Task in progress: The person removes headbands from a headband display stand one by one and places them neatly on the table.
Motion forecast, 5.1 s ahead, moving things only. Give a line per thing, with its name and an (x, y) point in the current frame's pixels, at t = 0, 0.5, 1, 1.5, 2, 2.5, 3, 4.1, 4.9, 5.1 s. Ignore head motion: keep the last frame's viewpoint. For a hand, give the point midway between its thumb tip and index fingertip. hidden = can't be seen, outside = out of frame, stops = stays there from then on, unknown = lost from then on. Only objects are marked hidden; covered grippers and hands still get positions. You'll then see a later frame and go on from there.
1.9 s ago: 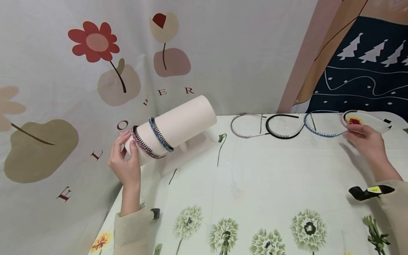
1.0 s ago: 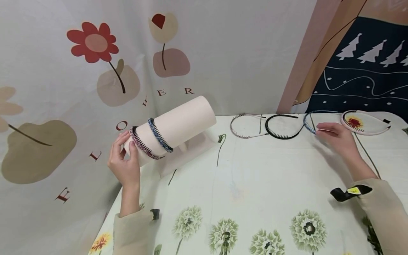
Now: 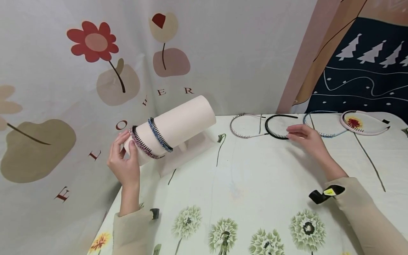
right hand: (284, 131) (272, 132) (261, 135) (251, 137) (238, 140) (222, 143) (208, 144) (172, 147) (156, 145) (157, 145)

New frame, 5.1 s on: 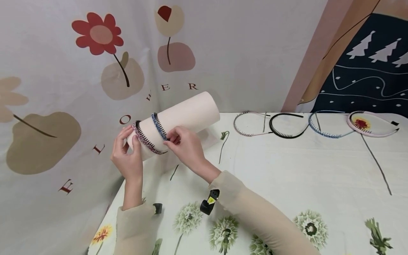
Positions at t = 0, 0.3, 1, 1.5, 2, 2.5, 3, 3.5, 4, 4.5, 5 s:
black toothed headband with blue rhinestones: (161, 130) (161, 131) (168, 128) (177, 122) (184, 120) (192, 119) (203, 115) (223, 114) (240, 123) (247, 130) (249, 142)
right hand: (160, 141) (164, 144) (173, 142) (181, 138) (188, 138) (199, 136) (212, 131) (229, 126) (237, 128) (240, 136) (238, 147)

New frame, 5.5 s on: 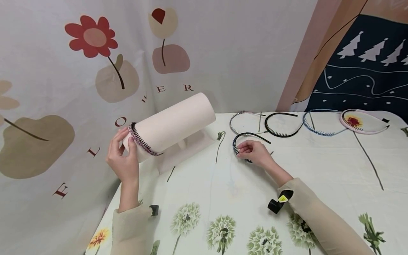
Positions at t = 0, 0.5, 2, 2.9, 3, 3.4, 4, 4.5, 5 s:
right hand: (233, 153) (232, 156) (231, 153) (227, 150) (226, 149) (220, 147) (202, 148) (179, 151) (159, 153)

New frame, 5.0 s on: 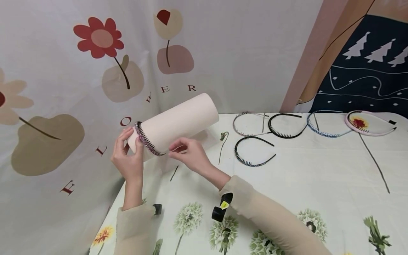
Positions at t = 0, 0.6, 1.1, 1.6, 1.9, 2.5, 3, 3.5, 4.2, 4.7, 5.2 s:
black toothed headband with purple rhinestones: (147, 142) (146, 140) (146, 139) (148, 138) (150, 135) (157, 132) (167, 130) (176, 124) (186, 117) (195, 117) (212, 117)
right hand: (163, 152) (145, 146) (145, 146) (150, 148) (154, 147) (161, 146) (171, 148) (182, 143) (194, 136) (204, 135) (220, 134)

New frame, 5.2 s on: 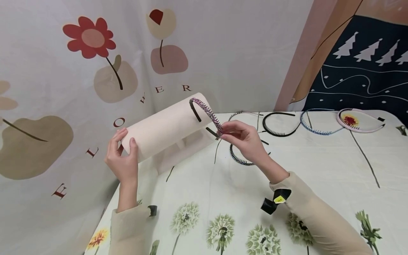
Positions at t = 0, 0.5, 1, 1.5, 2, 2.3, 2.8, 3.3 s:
black toothed headband with purple rhinestones: (207, 116) (226, 118) (251, 122) (270, 130) (283, 141) (286, 146) (291, 148) hidden
right hand: (216, 133) (233, 135) (253, 139) (269, 144) (276, 152) (279, 157) (281, 162) unknown

